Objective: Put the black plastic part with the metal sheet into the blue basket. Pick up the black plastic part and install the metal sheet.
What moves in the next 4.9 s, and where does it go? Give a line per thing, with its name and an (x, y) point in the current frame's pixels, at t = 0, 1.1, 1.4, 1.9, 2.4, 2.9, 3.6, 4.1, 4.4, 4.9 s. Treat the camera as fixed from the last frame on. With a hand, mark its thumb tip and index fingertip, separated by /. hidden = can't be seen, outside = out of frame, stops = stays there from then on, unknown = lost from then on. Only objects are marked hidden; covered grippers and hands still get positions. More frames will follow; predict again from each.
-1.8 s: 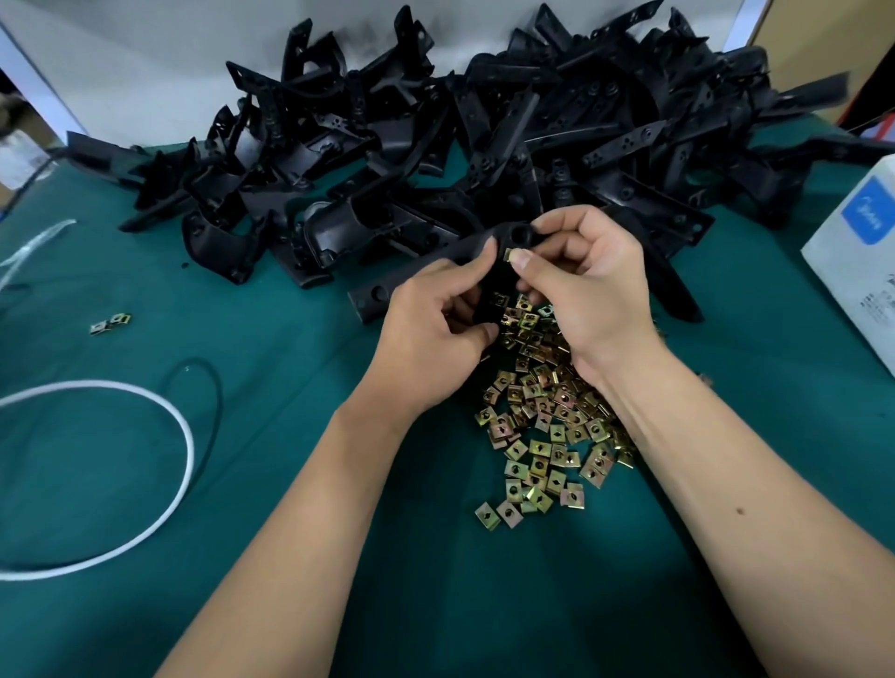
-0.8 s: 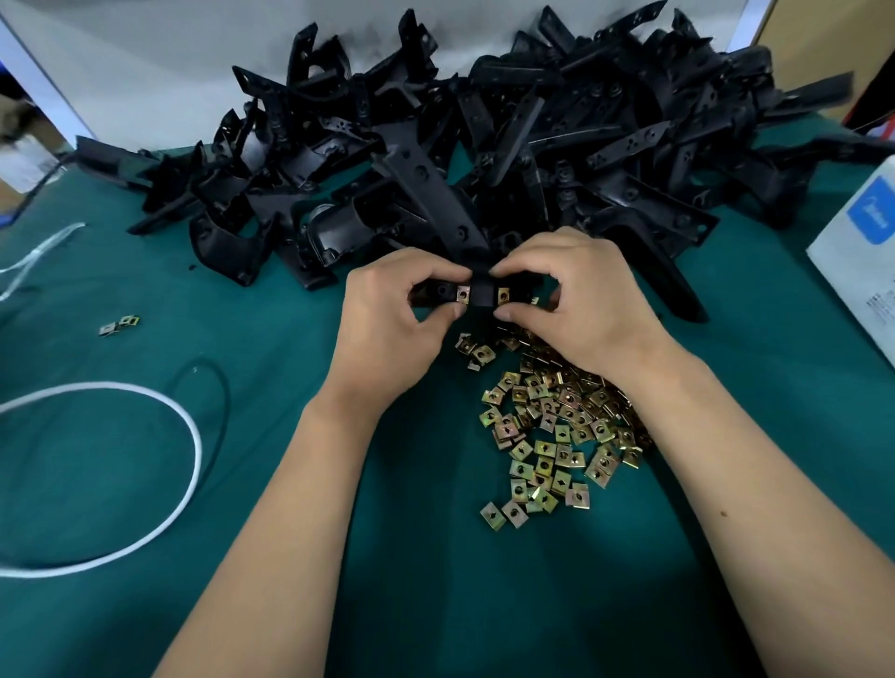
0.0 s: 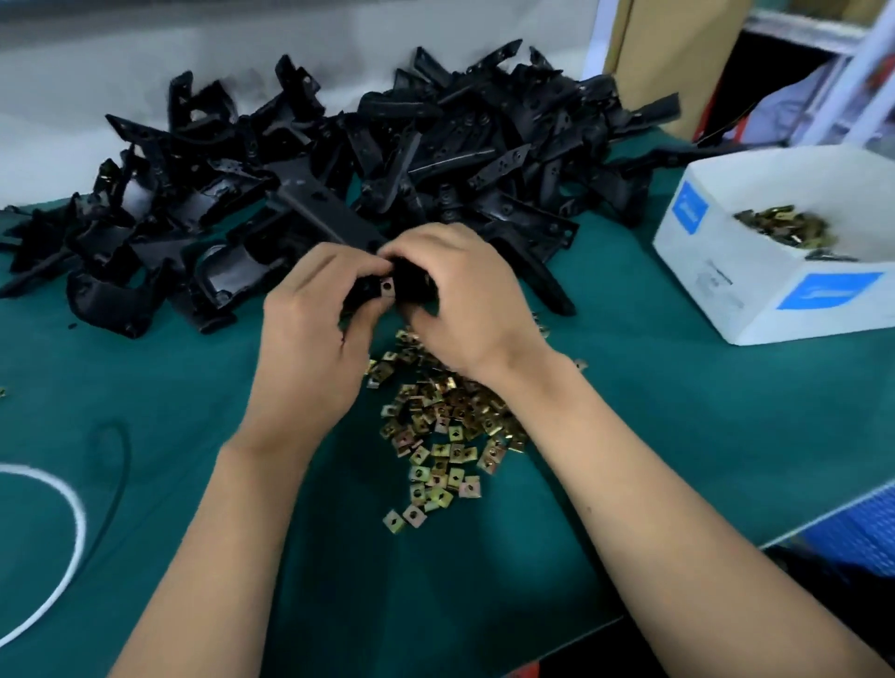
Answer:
black plastic bracket: (352, 232) outside hidden hidden hidden hidden hidden hidden hidden hidden
black plastic bracket: (240, 273) hidden hidden hidden (244, 278) (227, 267) (171, 285) (259, 300) (261, 299) (253, 305)
brass metal clip: hidden hidden hidden hidden hidden hidden hidden (383, 299) (359, 298) (341, 322)
left hand: (373, 291)/(379, 265) outside outside (327, 273)/(325, 258) (263, 321)/(243, 309) (233, 284)/(199, 308) (236, 267)/(262, 271) (293, 270)/(326, 267) (294, 267)/(335, 276) (283, 266)/(336, 295)
right hand: (408, 301)/(384, 253) outside outside (473, 315)/(465, 312) (343, 350)/(360, 349) (355, 346)/(372, 340) (390, 300)/(383, 302) (382, 290)/(377, 289) (372, 309)/(365, 292) (354, 318)/(347, 329)

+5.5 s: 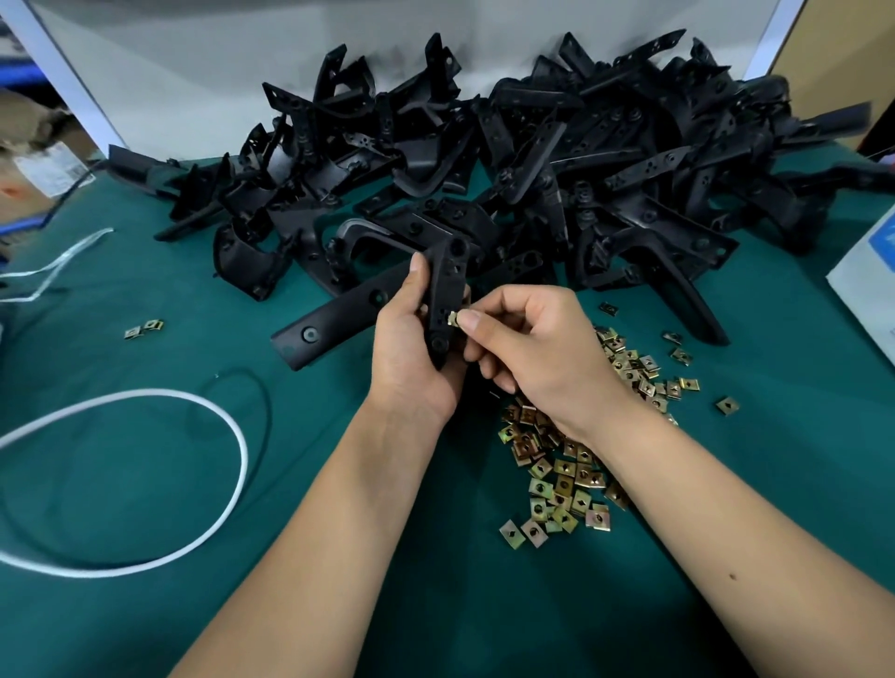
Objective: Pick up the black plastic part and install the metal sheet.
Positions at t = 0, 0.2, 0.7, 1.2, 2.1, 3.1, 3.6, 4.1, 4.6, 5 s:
black plastic bracket: (392, 287) (403, 276) (343, 281) (315, 300) (404, 267) (422, 277) (424, 279) (435, 283) (456, 270) (490, 240)
brass metal clip: (454, 319) (456, 313) (418, 302) (368, 253) (469, 283) (486, 309) (486, 316) (503, 316) hidden hidden
brass metal clip: hidden hidden (488, 350) (496, 323) (514, 263) (511, 264) (511, 273) (513, 268) hidden hidden
left hand: (427, 252)/(469, 297) (447, 251)/(482, 284) (370, 241)/(393, 263) (316, 257)/(387, 278) (452, 265)/(477, 284) (474, 284)/(501, 292) (476, 290)/(504, 292) (494, 292)/(523, 298) (505, 294)/(503, 295) (538, 264)/(543, 265)
right hand: (464, 317)/(461, 333) (464, 313)/(468, 333) (510, 295)/(502, 301) (483, 340)/(492, 339) (522, 266)/(513, 267) (522, 275)/(514, 266) (516, 281)/(521, 258) (518, 276)/(533, 257) (510, 263)/(535, 248) (554, 240)/(585, 223)

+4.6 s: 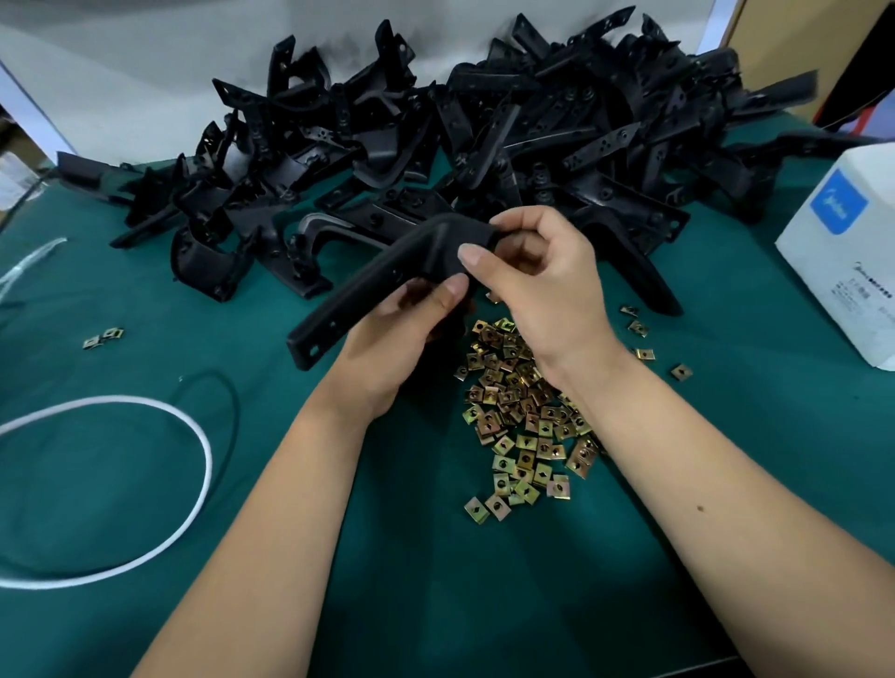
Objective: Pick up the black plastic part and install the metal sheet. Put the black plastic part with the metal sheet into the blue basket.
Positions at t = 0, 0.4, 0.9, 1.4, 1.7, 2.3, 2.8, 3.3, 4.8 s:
black plastic bracket: (413, 259) (438, 226) (784, 553) outside hidden hidden hidden hidden hidden
black plastic bracket: (340, 231) (340, 231) (340, 231) (340, 231) (340, 231) (340, 231) (346, 244) (350, 265) (409, 285)
left hand: (462, 279)/(461, 281) (487, 247)/(492, 248) unknown
right hand: (464, 248)/(489, 233) (501, 223)/(531, 204) unknown

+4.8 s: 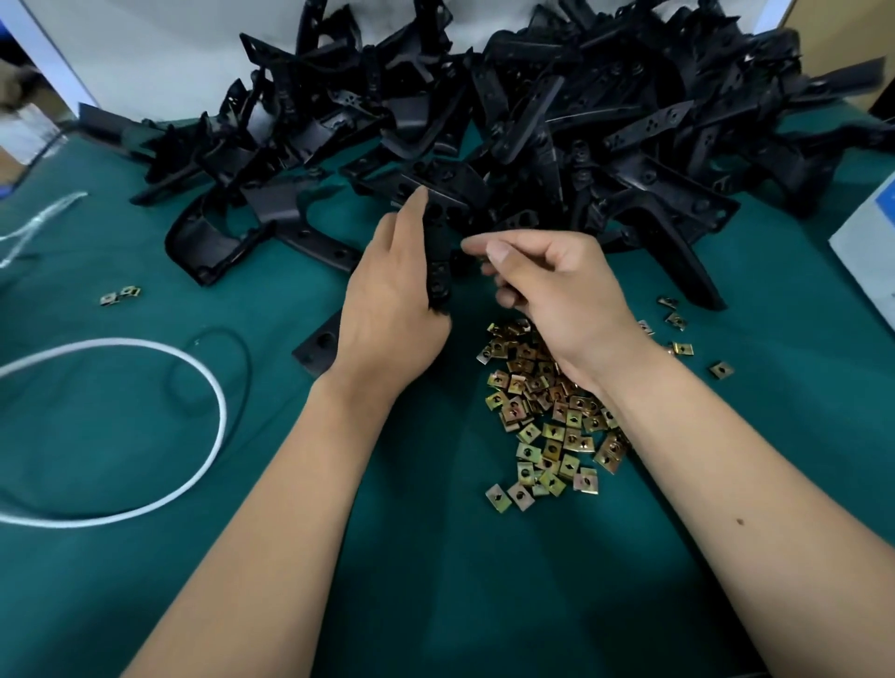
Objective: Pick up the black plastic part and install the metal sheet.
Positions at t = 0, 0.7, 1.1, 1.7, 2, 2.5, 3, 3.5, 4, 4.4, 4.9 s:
black plastic bracket: (438, 259) (445, 254) (451, 254) (465, 251) (457, 247) (446, 243) (452, 251) (441, 233) (426, 236) (441, 245) (455, 267)
brass metal clip: hidden (462, 274) (463, 273) (459, 272) (456, 271) (473, 266) (478, 274) (471, 254) (450, 256) (468, 273) (484, 295)
left hand: (427, 292)/(415, 190) (423, 289)/(424, 189) (424, 296)/(428, 190) (442, 290)/(438, 190) (439, 285)/(430, 188) (489, 322)/(447, 193) (501, 327)/(459, 196) (492, 301)/(438, 177) (473, 298)/(414, 186) (485, 319)/(445, 197) (498, 348)/(468, 217)
right hand: (495, 253)/(469, 243) (470, 276)/(472, 270) (469, 275)/(476, 270) (469, 275)/(483, 263) (466, 269)/(465, 272) (484, 265)/(478, 275) (487, 272)/(484, 282) (493, 254)/(485, 264) (481, 320)/(496, 316) (502, 258)/(496, 254) (508, 251)/(506, 239)

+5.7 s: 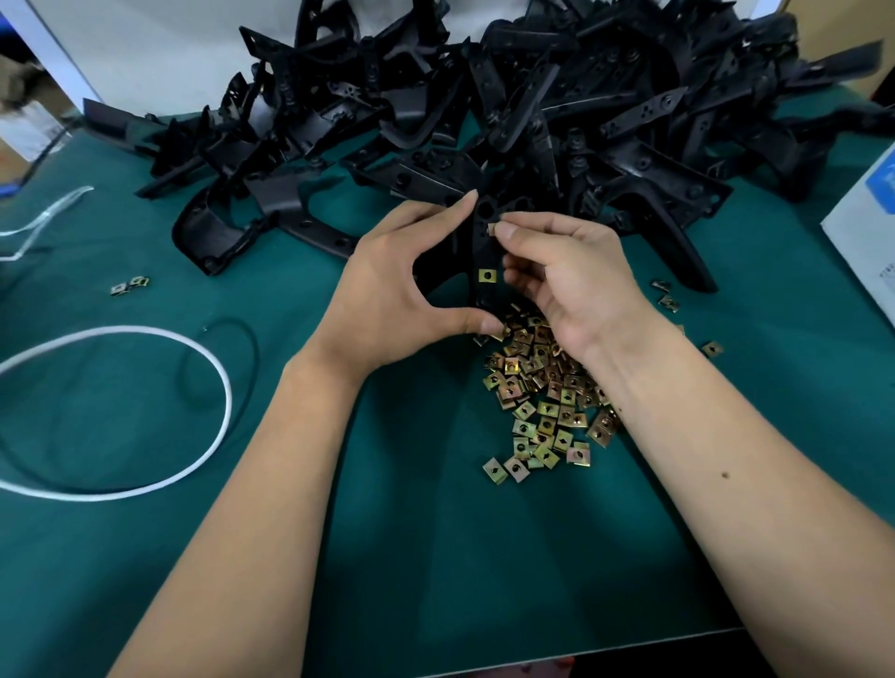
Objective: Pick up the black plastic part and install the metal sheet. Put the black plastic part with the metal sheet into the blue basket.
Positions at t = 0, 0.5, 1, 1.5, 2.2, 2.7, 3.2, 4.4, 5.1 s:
black plastic bracket: (459, 252) (464, 254) (466, 261) (469, 279) (462, 261) (430, 216) (394, 282) outside hidden
brass metal clip: (487, 275) (491, 280) (493, 286) (493, 305) (487, 283) (470, 243) hidden hidden hidden
brass metal clip: (492, 229) (495, 235) (495, 238) (501, 259) (486, 237) (456, 198) hidden hidden hidden
left hand: (499, 326)/(469, 200) (505, 330)/(476, 204) (501, 338)/(482, 209) (496, 356)/(494, 228) (507, 329)/(472, 198) (463, 276)/(417, 169) (427, 240)/(424, 215) outside outside
right hand: (499, 234)/(498, 225) (501, 237)/(500, 244) (502, 240)/(501, 251) (506, 260)/(513, 278) (511, 230)/(493, 247) (456, 260)/(471, 248) (447, 275)/(445, 273) outside outside

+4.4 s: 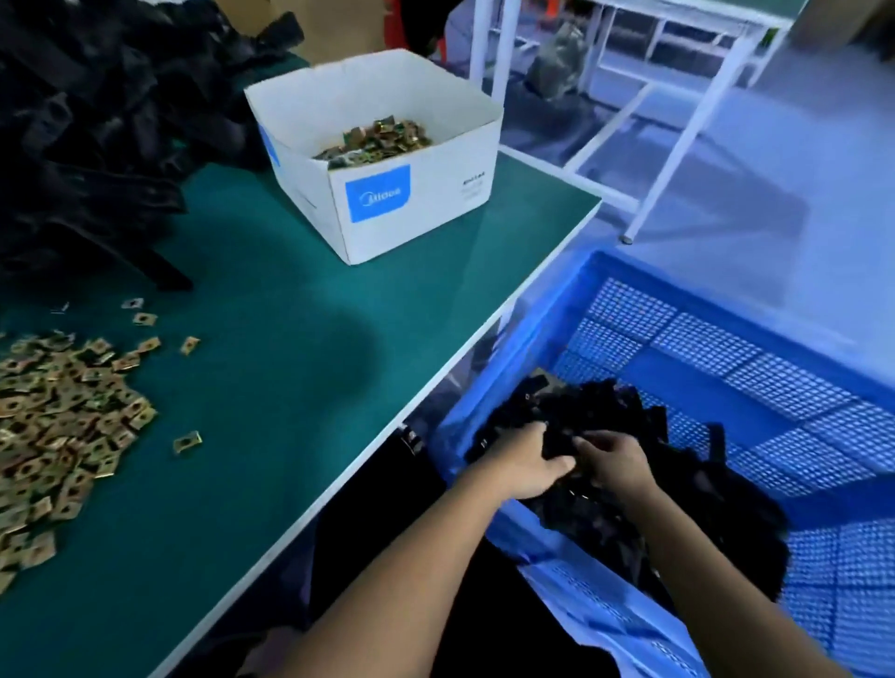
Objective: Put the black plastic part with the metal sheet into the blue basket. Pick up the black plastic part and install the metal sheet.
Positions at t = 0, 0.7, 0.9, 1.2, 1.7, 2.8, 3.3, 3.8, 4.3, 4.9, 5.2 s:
left hand: (572, 464)/(543, 437) (523, 326)/(534, 314) (264, 282)/(278, 271) outside outside outside outside outside outside outside outside
right hand: (573, 441)/(576, 450) (561, 255)/(553, 250) (300, 240)/(293, 239) outside outside outside outside outside outside outside outside

